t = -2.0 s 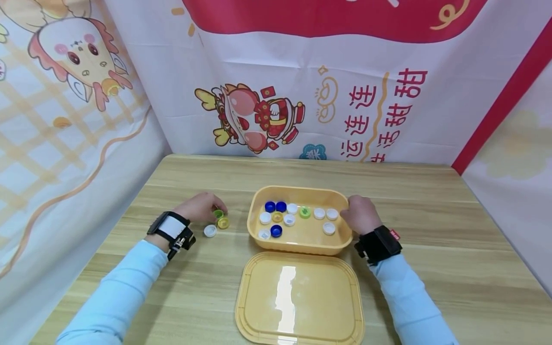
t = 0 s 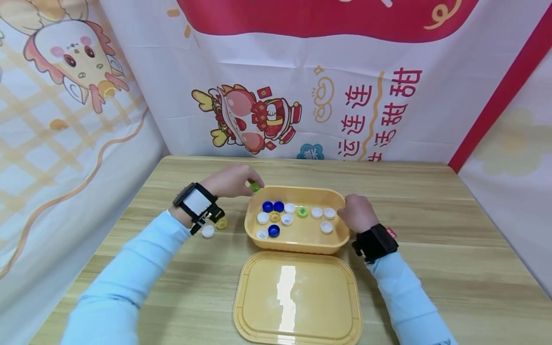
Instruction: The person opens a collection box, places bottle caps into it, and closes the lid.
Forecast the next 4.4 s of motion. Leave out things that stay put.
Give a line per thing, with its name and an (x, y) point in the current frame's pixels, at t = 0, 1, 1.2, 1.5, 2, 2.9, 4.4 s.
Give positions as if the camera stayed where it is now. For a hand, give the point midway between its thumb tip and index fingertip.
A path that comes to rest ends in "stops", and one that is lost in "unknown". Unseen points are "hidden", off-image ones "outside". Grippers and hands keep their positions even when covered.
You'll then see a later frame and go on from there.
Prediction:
green bottle cap: (255, 187) (301, 199) (308, 204) (314, 214) (316, 223) (318, 222) (313, 224)
left hand: (255, 192) (301, 205) (306, 210) (311, 217) (310, 225) (315, 225) (293, 209)

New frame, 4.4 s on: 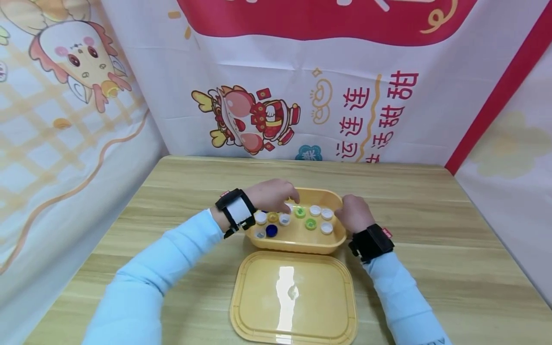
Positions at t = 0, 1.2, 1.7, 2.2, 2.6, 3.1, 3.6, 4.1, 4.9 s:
yellow bottle cap: (219, 221) (219, 221) (220, 221) (221, 219) (222, 218) (222, 214) (227, 200) (258, 195) (297, 209)
left hand: (291, 209) (223, 214) (224, 221) (224, 222) (224, 223) (224, 220) (231, 205) (261, 201) (297, 216)

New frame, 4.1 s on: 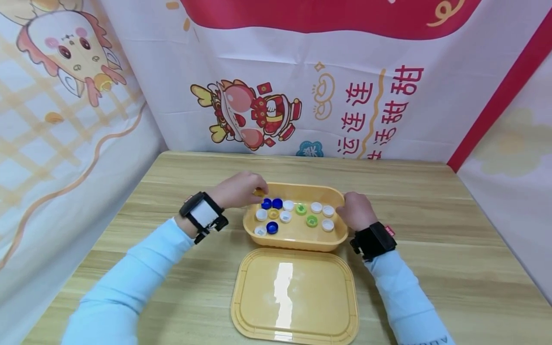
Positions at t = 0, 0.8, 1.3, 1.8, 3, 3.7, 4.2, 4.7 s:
yellow bottle cap: (260, 193) (299, 207) (305, 213) hidden hidden (301, 219) stops
left hand: (262, 199) (299, 214) (303, 219) (300, 221) (304, 221) (293, 204) (260, 194) (223, 206)

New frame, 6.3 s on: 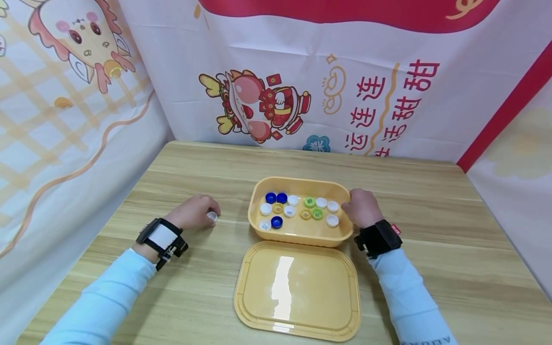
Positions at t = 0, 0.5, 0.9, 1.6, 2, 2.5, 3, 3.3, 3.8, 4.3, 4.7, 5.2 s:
white bottle cap: (212, 216) (215, 212) (224, 199) (269, 185) (297, 192) (320, 213) (326, 224) (325, 229) (322, 230) (321, 231) (319, 229) (317, 228)
left hand: (213, 219) (216, 216) (226, 202) (270, 193) (298, 199) (316, 217) (321, 225) (318, 229) (318, 231) (318, 230) (319, 228) (307, 208)

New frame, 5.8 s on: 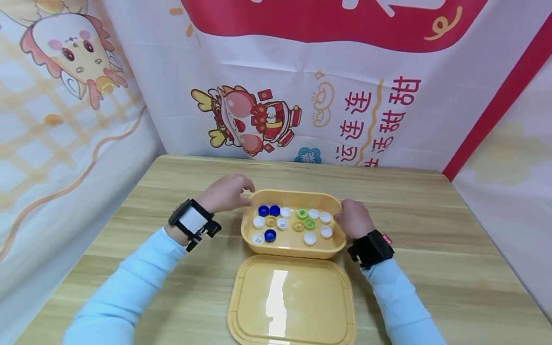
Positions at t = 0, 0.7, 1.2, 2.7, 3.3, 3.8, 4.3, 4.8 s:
left hand: (250, 198) (234, 206) (234, 210) (224, 261) (233, 288) stops
right hand: (333, 214) (333, 214) (332, 214) (350, 261) (346, 299) (345, 305) stops

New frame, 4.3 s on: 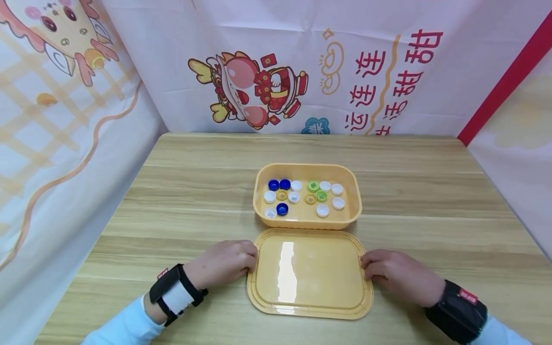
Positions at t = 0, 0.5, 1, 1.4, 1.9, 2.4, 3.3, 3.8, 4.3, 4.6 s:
yellow plastic box lid: (310, 272) (310, 273) (310, 269) (312, 262) (312, 243) (312, 217) (313, 187) (309, 185) (304, 188) (304, 189)
left hand: (249, 269) (248, 269) (244, 265) (245, 256) (242, 239) (244, 218) (249, 180) (251, 171) (254, 177) (256, 180)
right hand: (364, 278) (363, 278) (366, 275) (369, 264) (368, 248) (367, 223) (367, 186) (359, 179) (349, 183) (349, 184)

